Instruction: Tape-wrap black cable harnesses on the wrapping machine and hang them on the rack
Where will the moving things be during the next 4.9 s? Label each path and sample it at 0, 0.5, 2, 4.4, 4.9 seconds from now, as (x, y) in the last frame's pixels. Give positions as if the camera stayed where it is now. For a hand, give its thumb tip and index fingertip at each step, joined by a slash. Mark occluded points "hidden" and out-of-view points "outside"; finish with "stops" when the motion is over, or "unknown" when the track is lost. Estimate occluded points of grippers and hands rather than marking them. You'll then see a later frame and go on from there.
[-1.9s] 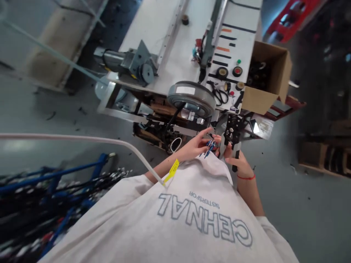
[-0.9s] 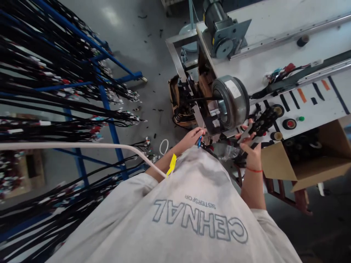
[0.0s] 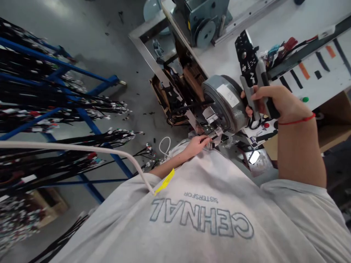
black punch pliers with grey handles: (253, 75) (254, 72) (255, 73) (251, 181) (269, 93)
right hand: (250, 95)/(242, 96) (245, 90)/(244, 94) (253, 95)/(245, 95) (229, 156)/(231, 142) (247, 111)/(249, 108)

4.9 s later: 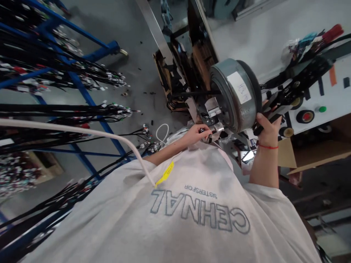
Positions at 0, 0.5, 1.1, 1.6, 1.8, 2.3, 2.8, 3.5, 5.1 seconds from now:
black punch pliers with grey handles: (290, 95) (312, 105) (239, 151) (240, 148) (240, 148) (237, 150) stops
left hand: (212, 132)/(208, 137) (212, 133)/(211, 137) (212, 134)/(210, 139) (212, 134)/(210, 139) (211, 134)/(209, 139) (213, 134)/(210, 139) (213, 134)/(210, 138) (214, 136)/(209, 145) (214, 132)/(211, 141)
right hand: (257, 111)/(260, 108) (262, 143)/(270, 129) (233, 162)/(233, 163) (238, 161)/(238, 161) (238, 163)/(241, 164) (237, 167)/(236, 162) (236, 168)/(238, 165) (234, 168)/(239, 167) (235, 172)/(236, 168)

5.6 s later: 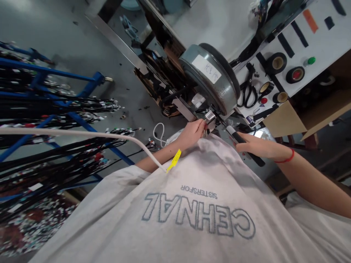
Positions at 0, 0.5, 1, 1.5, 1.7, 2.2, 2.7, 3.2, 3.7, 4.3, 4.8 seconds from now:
right hand: (235, 148)/(238, 146) (235, 147)/(245, 146) (233, 146)/(243, 145) (235, 143)/(248, 146) (234, 146)/(247, 145) (232, 145)/(246, 149) (236, 148)/(245, 147) (237, 149)/(245, 147) (237, 149)/(243, 146) (238, 149)/(242, 146) (239, 150)/(240, 146)

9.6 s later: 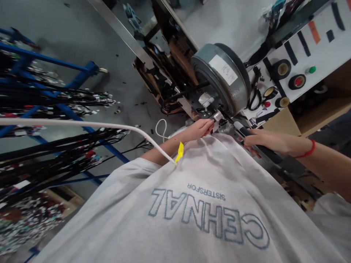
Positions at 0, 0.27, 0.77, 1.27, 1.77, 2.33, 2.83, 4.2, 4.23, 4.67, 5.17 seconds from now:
black punch pliers with grey handles: (239, 128) (238, 128) (237, 129) (265, 140) (251, 149) (239, 145) (266, 126) (254, 94) stops
key bunch with blue fob: hidden hidden hidden (212, 113) (209, 120) (202, 134) (202, 128) (204, 113) (205, 114) (204, 113) (200, 127)
left hand: (215, 120)/(208, 131) (213, 123)/(209, 131) (213, 123)/(209, 131) (220, 119)/(213, 114) (216, 122)/(209, 118) (216, 110)/(214, 125) (221, 113)/(215, 124) (215, 117)/(209, 118) (214, 117)/(208, 117) (214, 113)/(208, 118) (212, 110)/(210, 116)
right hand: (239, 145)/(250, 146) (239, 146)/(250, 147) (237, 146)/(248, 148) (257, 163)/(245, 143) (248, 167)/(244, 157) (243, 160)/(235, 144) (252, 135)/(256, 117) unknown

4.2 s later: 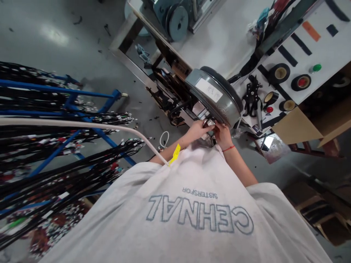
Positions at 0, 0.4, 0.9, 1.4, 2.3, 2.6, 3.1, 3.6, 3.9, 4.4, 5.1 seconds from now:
key bunch with blue fob: (206, 124) (205, 124) (203, 137) (206, 127) (208, 130) (208, 132) (178, 133) (183, 141) (211, 155) (246, 147) (256, 134)
left hand: (215, 127)/(210, 128) (215, 123)/(210, 128) (213, 120)/(211, 126) (216, 127)/(214, 130) unknown
right hand: (215, 120)/(212, 121) (234, 131)/(231, 131) (238, 118)/(259, 110) (244, 127)/(239, 130) (234, 135)/(233, 135) (211, 129)/(210, 129) (217, 127)/(209, 126) (198, 134)/(197, 135) (211, 146)/(208, 145) (246, 138)/(242, 136) (259, 124)/(258, 121)

